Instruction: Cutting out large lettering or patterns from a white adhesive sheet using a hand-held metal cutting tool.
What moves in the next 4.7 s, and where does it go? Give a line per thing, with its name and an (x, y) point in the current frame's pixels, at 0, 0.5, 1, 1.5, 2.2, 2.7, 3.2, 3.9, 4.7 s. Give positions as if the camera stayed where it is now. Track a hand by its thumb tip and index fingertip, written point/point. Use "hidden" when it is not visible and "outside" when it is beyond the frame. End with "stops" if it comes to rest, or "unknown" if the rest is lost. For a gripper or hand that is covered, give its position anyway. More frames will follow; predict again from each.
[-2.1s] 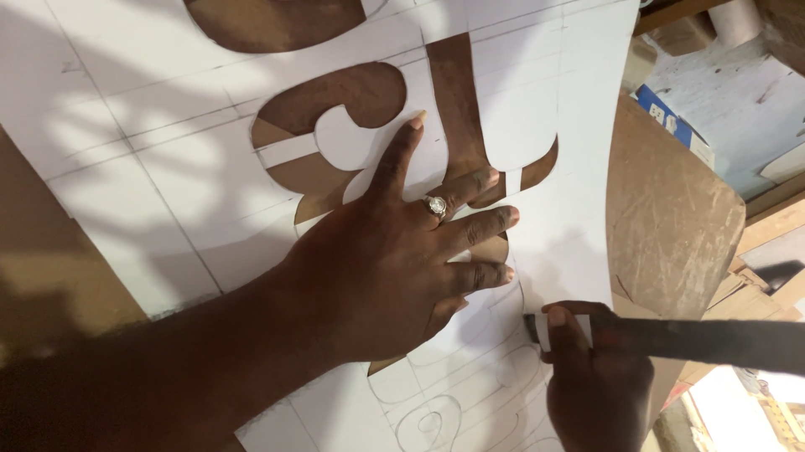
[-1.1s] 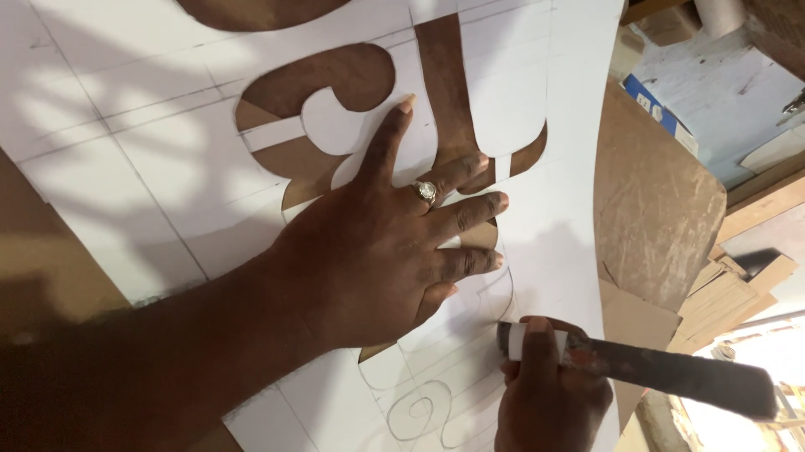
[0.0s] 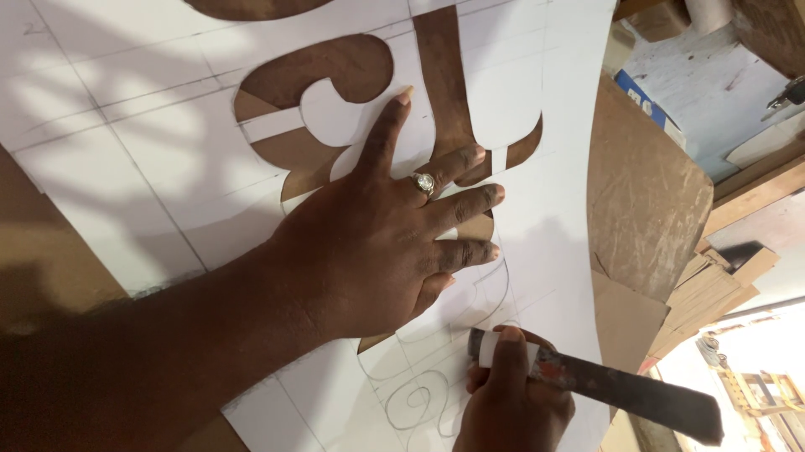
long flat metal cutting blade: (597, 380) (585, 385) (582, 391) (631, 330) (625, 295) (632, 306) (623, 317) (599, 353) (581, 360)
right hand: (515, 330)/(496, 338) (501, 335)/(483, 346) (496, 348)/(483, 351) (512, 294)/(506, 294) (500, 294)/(494, 289) (501, 288)/(500, 299) (505, 286)/(503, 305) (503, 307)/(487, 321) (486, 313)/(469, 329)

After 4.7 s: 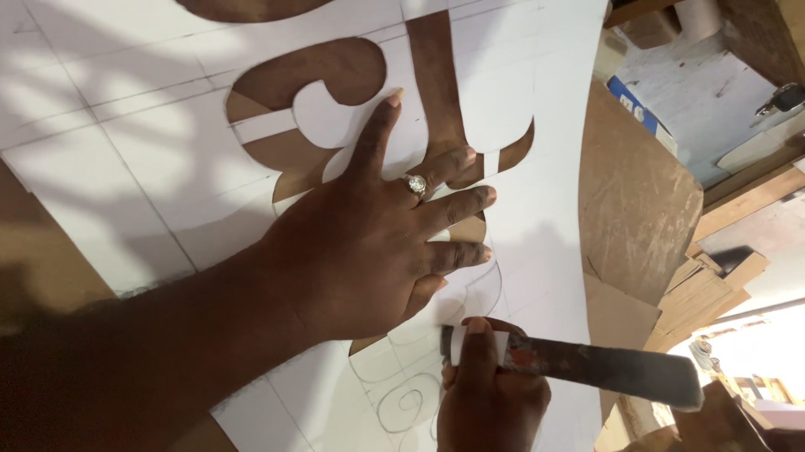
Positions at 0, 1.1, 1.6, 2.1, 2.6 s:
long flat metal cutting blade: (574, 360) (608, 385) (600, 359) (543, 394) (521, 407)
large white lettering stencil sheet: (337, 168) (337, 168) (337, 168) (337, 168) (355, 174)
left hand: (444, 286)/(477, 255) (441, 311)/(482, 246) (445, 319)/(491, 235) (449, 305)/(502, 225) (449, 295)/(488, 233)
right hand: (479, 315)/(462, 331) (528, 329)/(517, 313) (545, 307)/(526, 260) unknown

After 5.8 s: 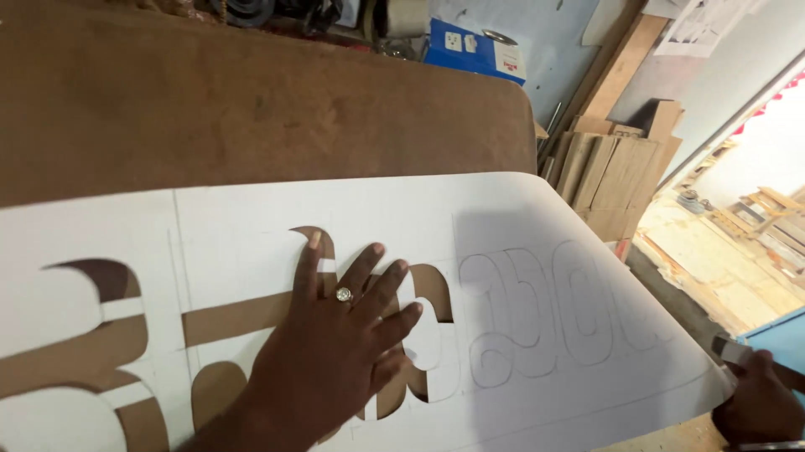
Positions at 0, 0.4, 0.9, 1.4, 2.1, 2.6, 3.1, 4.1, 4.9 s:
long flat metal cutting blade: hidden (755, 431) (544, 270) (526, 239) (515, 240) (508, 254) (511, 243) (524, 240) (530, 248)
large white lettering stencil sheet: (314, 314) (343, 304) (360, 277) stops
left hand: (404, 360)/(419, 302) (422, 350)/(423, 286) (420, 314)/(412, 256) (420, 314)/(413, 260) (420, 313)/(409, 261) (416, 319)/(412, 267) (413, 321)/(409, 271) stops

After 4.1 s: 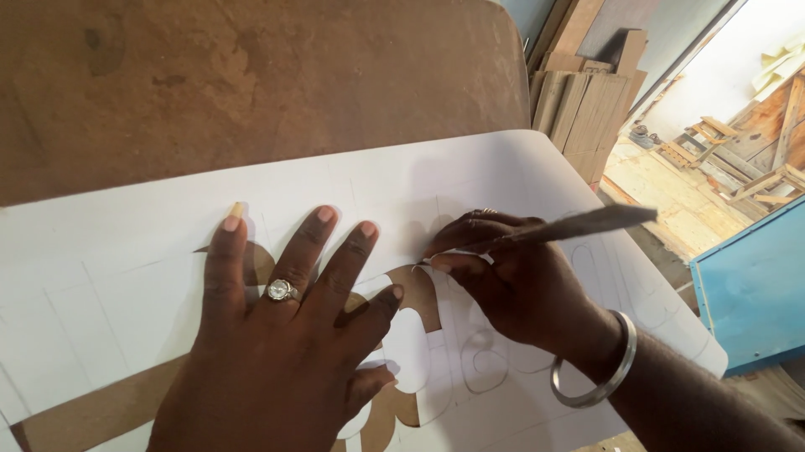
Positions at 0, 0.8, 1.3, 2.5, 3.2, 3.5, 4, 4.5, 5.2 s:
long flat metal cutting blade: (541, 234) (548, 242) (553, 251) (559, 267) (559, 280) (562, 289) (562, 312) (563, 366) (564, 328)
left hand: (392, 373)/(379, 307) (389, 376)/(378, 304) (389, 376)/(379, 301) (389, 378)/(377, 303) (391, 379)/(379, 298) (392, 379)/(376, 301) (393, 379)/(379, 299) (389, 385)/(377, 302) (395, 390)/(387, 300)
right hand: (442, 268)/(436, 259) (447, 266)/(441, 259) (454, 268)/(445, 265) (460, 285)/(456, 280) (466, 298)/(456, 299) (467, 304)/(459, 305) (468, 326)/(463, 329) (490, 351)/(480, 352) (474, 316)/(467, 307)

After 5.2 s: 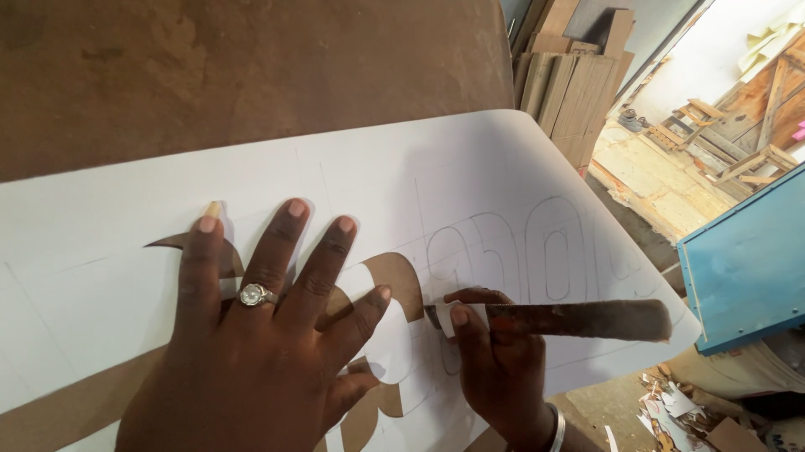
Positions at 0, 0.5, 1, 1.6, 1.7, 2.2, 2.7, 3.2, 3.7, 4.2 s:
long flat metal cutting blade: (548, 319) (547, 307) (553, 322) (548, 347) (547, 350) (547, 338) (540, 335) (542, 350) (540, 359) (538, 375)
left hand: (376, 383)/(369, 291) (376, 379)/(369, 292) (377, 381)/(370, 293) (377, 381)/(369, 295) (376, 380)/(370, 294) (385, 374)/(367, 300) (384, 374)/(364, 295) (387, 372)/(362, 296) (388, 371)/(361, 298) (381, 368)/(358, 294)
right hand: (459, 307)/(453, 298) (450, 308)/(443, 306) (465, 315)/(454, 312) (461, 331)/(454, 323) (460, 332)/(453, 324) (455, 331)/(447, 326) (451, 339)/(444, 336) (454, 349)/(447, 346) (456, 360)/(451, 356) (456, 369)/(451, 370)

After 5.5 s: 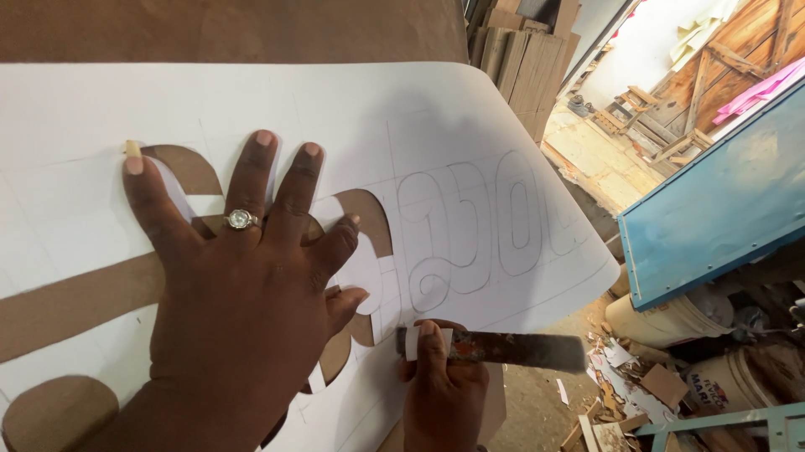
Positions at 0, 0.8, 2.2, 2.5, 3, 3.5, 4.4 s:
long flat metal cutting blade: (493, 348) (485, 351) (504, 282) (494, 273) (497, 275) (487, 267) (482, 289)
right hand: (431, 326)/(414, 330) (425, 329)/(399, 340) (431, 277)/(420, 281) (417, 274)/(408, 276) (413, 275)/(405, 275) (406, 278)/(401, 283) (405, 296)/(398, 306)

